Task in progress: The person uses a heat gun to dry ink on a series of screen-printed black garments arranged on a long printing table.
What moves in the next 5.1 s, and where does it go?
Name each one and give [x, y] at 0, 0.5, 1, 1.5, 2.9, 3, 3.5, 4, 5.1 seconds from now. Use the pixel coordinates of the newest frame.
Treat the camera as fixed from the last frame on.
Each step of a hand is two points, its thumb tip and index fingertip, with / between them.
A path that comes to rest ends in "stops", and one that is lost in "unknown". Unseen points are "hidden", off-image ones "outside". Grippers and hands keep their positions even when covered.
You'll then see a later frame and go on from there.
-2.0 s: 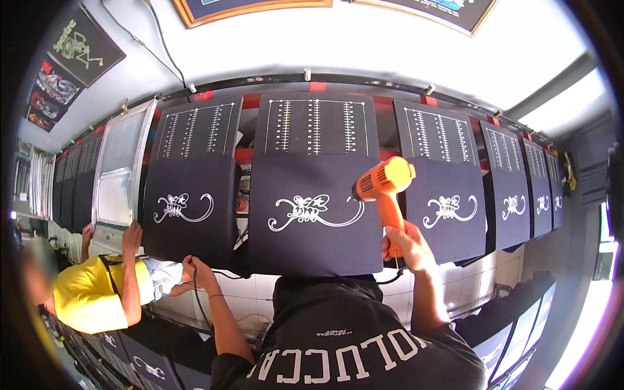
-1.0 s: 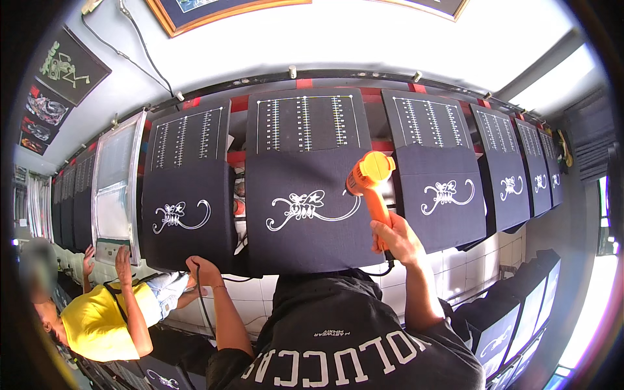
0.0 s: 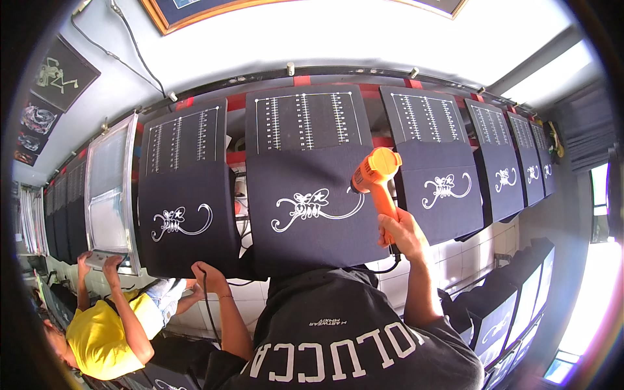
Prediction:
orange heat gun: [377, 175] [385, 182] [387, 196] [373, 207] [334, 200] [334, 201] [319, 205] [303, 200] [344, 181]
right hand: [379, 216]/[380, 222] [389, 222]/[388, 228] [394, 237]/[393, 243] [388, 248]/[387, 252] [349, 244]/[351, 247] [348, 245]/[350, 247] [335, 249]/[338, 252] [322, 243]/[325, 247] [351, 226]/[353, 231]

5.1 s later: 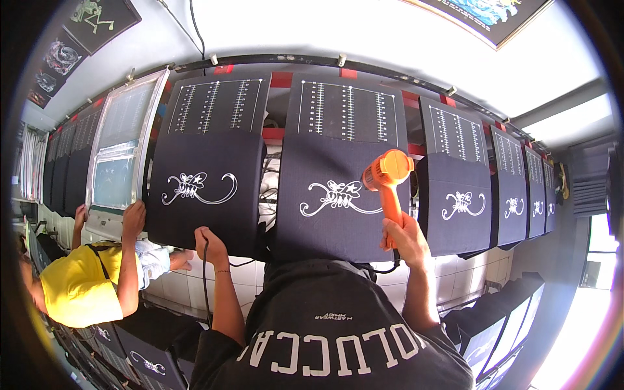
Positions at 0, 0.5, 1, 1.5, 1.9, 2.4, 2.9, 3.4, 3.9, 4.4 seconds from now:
orange heat gun: [387, 175] [384, 170] [371, 178] [359, 174] [350, 170] [335, 168] [327, 171] [346, 185] [348, 189] [329, 201]
right hand: [387, 220]/[386, 226] [387, 213]/[384, 219] [380, 220]/[379, 227] [368, 220]/[367, 224] [361, 216]/[362, 221] [349, 214]/[350, 219] [343, 215]/[346, 220] [364, 227]/[364, 230] [366, 233]/[366, 236] [354, 243]/[355, 243]

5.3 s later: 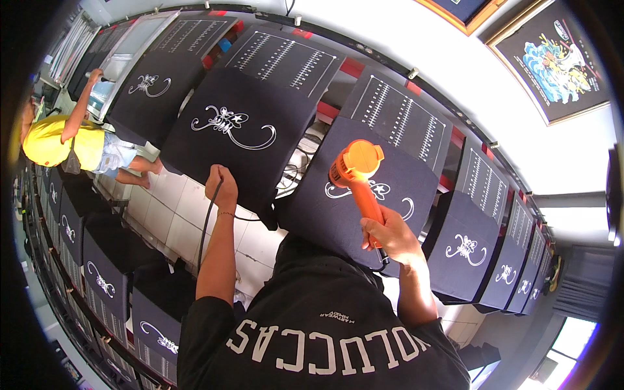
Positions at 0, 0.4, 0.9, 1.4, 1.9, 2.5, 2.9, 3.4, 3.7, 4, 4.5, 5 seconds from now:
orange heat gun: [357, 170] [358, 175] [357, 185] [391, 192] [410, 212] [443, 199] [401, 194] [289, 178] [314, 211] [269, 182] [274, 112] [265, 105]
black power cord: [211, 204] [211, 204] [210, 204] [208, 204] [206, 202] [205, 202] [166, 193] [119, 167] [124, 148] [127, 146] stops
left hand: [220, 167]/[222, 169] [220, 166]/[222, 169] [220, 166]/[221, 168] [218, 168]/[220, 169] [218, 167]/[219, 169] [218, 167]/[220, 168] [179, 159]/[184, 160] [132, 139]/[137, 143] [135, 124]/[139, 126] [138, 121]/[142, 125] stops
right hand: [364, 221]/[363, 223] [366, 225]/[366, 229] [368, 233]/[368, 236] [395, 238]/[392, 243] [410, 256]/[407, 259] [437, 235]/[431, 240] [394, 242]/[386, 236] [275, 228]/[279, 225] [277, 245]/[288, 249] [235, 222]/[243, 226] [247, 151]/[250, 161] [241, 141]/[243, 154]

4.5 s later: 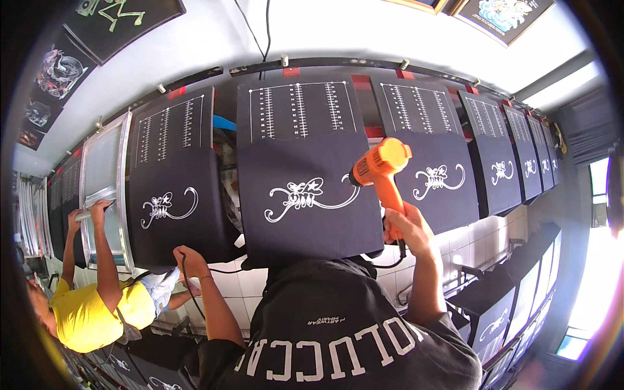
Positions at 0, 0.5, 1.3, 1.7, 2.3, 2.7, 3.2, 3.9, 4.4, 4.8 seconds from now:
orange heat gun: [381, 168] [364, 165] [370, 163] [377, 168] [377, 187] [366, 196] [347, 196] [324, 190] [317, 185] [310, 187]
right hand: [387, 211]/[386, 216] [372, 207]/[375, 214] [373, 204]/[374, 210] [378, 208]/[378, 215] [381, 232]/[381, 237] [374, 240]/[373, 244] [356, 243]/[359, 245] [342, 235]/[343, 236] [333, 230]/[335, 233] [325, 233]/[328, 234]

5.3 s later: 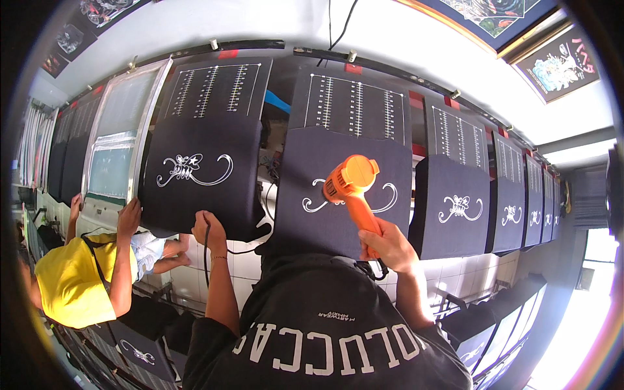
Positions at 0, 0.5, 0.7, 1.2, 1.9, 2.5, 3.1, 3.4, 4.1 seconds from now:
orange heat gun: [351, 184] [347, 167] [338, 167] [362, 165] [371, 172] [381, 172] [382, 179] [389, 182] [362, 187]
black power cord: [206, 249] [207, 249] [206, 249] [207, 248] [207, 249] [206, 250] [206, 249] [205, 248] [179, 245]
left hand: [205, 212]/[206, 213] [206, 212]/[206, 214] [206, 212]/[207, 214] [206, 212]/[207, 214] [206, 212]/[207, 214] [205, 213]/[206, 214] [205, 213]/[206, 214] [205, 213]/[206, 213] [182, 208]/[182, 213]
right hand: [359, 232]/[359, 234] [355, 215]/[355, 220] [348, 215]/[350, 220] [364, 212]/[364, 215] [375, 217]/[373, 221] [386, 216]/[384, 220] [386, 223]/[385, 227] [389, 228]/[388, 231] [367, 234]/[365, 238]

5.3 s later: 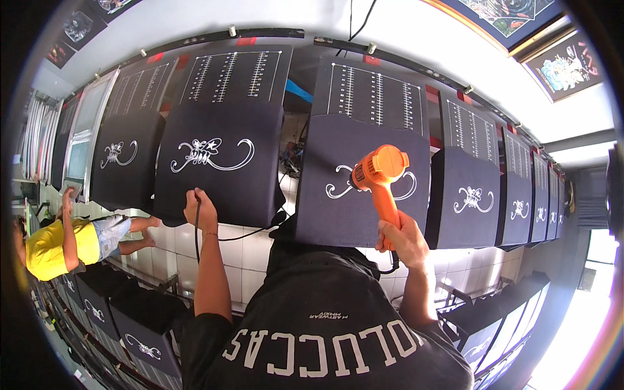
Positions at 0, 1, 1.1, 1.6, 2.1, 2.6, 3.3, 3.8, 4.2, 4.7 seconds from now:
orange heat gun: [380, 175] [357, 185] [356, 183] [354, 173] [359, 178] [374, 189] [394, 175] [235, 125] stops
black power cord: [196, 228] [197, 227] [197, 227] [198, 228] [199, 228] [194, 225] [160, 227] [125, 221] [127, 214] [129, 215]
left hand: [197, 189]/[198, 196] [197, 188]/[199, 194] [197, 188]/[199, 194] [197, 188]/[198, 194] [197, 189]/[199, 195] [196, 189]/[197, 195] [162, 194]/[166, 200] [124, 190]/[130, 196] [128, 184]/[132, 191] [131, 184]/[134, 190]
right hand: [383, 222]/[381, 224] [366, 235]/[364, 234] [366, 234]/[364, 233] [362, 224]/[361, 224] [365, 229]/[364, 230] [380, 236]/[379, 237] [383, 223]/[380, 216] [231, 167]/[238, 176] [224, 165]/[232, 173] [222, 165]/[229, 174]

